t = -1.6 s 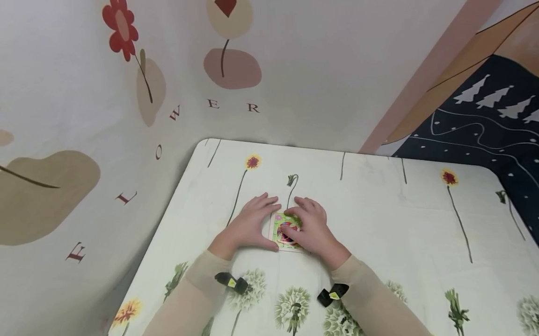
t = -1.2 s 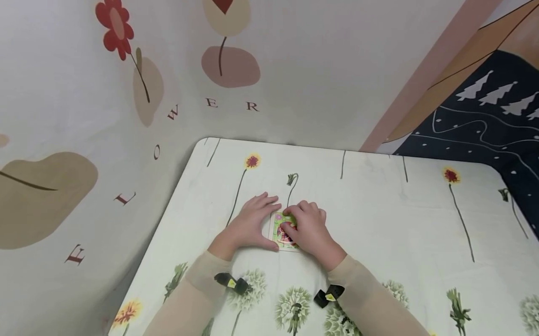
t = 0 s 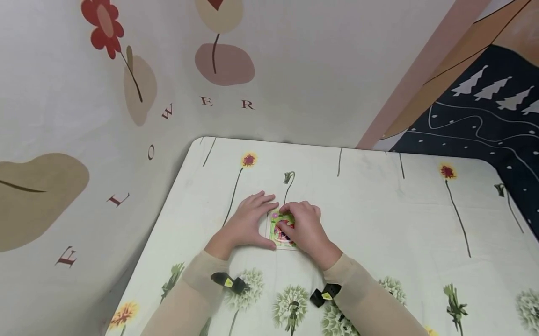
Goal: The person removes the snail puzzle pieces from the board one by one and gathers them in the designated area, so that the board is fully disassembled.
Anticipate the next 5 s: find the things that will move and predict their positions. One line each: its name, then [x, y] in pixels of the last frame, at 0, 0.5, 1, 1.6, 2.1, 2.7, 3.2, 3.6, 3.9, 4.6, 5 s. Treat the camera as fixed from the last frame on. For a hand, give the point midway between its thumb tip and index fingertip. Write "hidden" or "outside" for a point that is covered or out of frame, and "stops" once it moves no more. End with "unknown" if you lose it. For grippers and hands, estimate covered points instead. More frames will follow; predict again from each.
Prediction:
green corner puzzle piece with pink flower: [276, 216] [275, 215] [280, 214] [311, 213] [323, 212] [323, 211] hidden hidden hidden hidden [324, 210]
right hand: [271, 219] [269, 218] [274, 216] [305, 213] [320, 213] [319, 210] [290, 217] [280, 221] stops

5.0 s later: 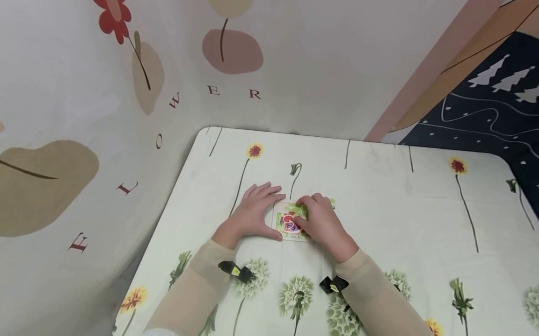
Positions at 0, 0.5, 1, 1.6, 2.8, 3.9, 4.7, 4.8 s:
green edge puzzle piece: [294, 208] [295, 208] [295, 208] [296, 207] [337, 202] [347, 204] hidden hidden
right hand: [288, 213] [289, 211] [286, 210] [286, 208] [331, 202] [342, 205] [322, 206] [317, 207]

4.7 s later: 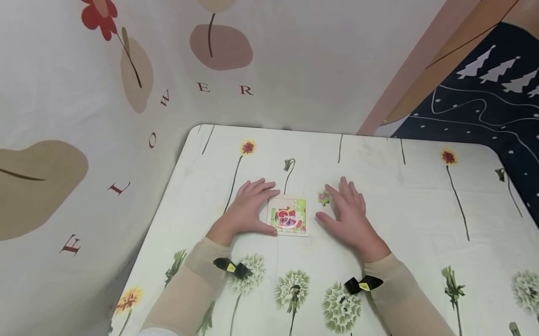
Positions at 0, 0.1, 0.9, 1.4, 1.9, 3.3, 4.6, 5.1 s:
green and white corner puzzle piece: [301, 204] [301, 204] [301, 205] [301, 205] [301, 204] [312, 200] [359, 199] [360, 200]
right hand: [315, 201] [310, 202] [293, 207] [293, 207] [292, 207] [307, 198] [359, 198] [357, 195]

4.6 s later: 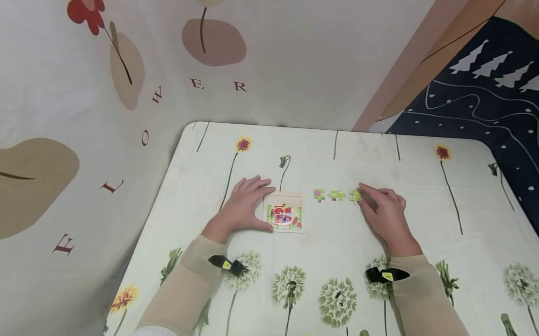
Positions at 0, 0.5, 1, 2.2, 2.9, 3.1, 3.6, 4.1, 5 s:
right hand: [354, 194] [352, 192] [323, 198] [269, 214] stops

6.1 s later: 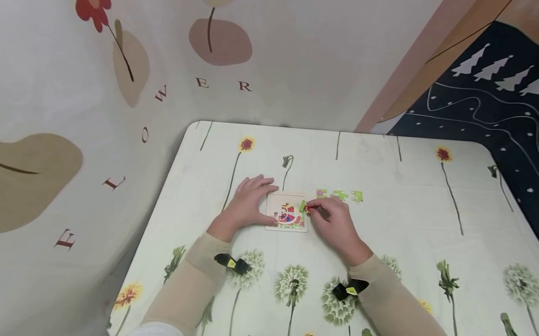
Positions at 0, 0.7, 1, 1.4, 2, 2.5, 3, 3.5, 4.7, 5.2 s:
green and red edge puzzle piece: [306, 207] [322, 210] [321, 210] [321, 209] hidden hidden hidden hidden [322, 210] [322, 210]
red snail shell center puzzle piece: [287, 211] [287, 211] [287, 211] [287, 211] [287, 210] [287, 210] [287, 209] [288, 209] [328, 208] [340, 210]
right hand: [301, 208] [317, 211] [314, 212] [312, 209] [280, 208] [280, 208] [280, 208] [279, 208] [319, 205] [334, 207]

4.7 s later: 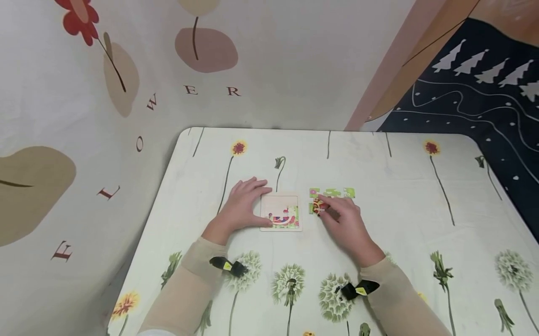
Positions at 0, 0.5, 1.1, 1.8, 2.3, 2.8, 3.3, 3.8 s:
red snail shell center puzzle piece: [320, 206] [333, 208] [334, 208] [334, 211] [334, 211] [334, 211] [334, 211] hidden
green and pink edge puzzle piece: [293, 211] [293, 211] [293, 211] [293, 211] [291, 212] [291, 212] [291, 211] [305, 209]
right hand: [312, 205] [327, 205] [327, 205] [282, 211] [279, 213] [279, 213] [280, 212] [294, 209]

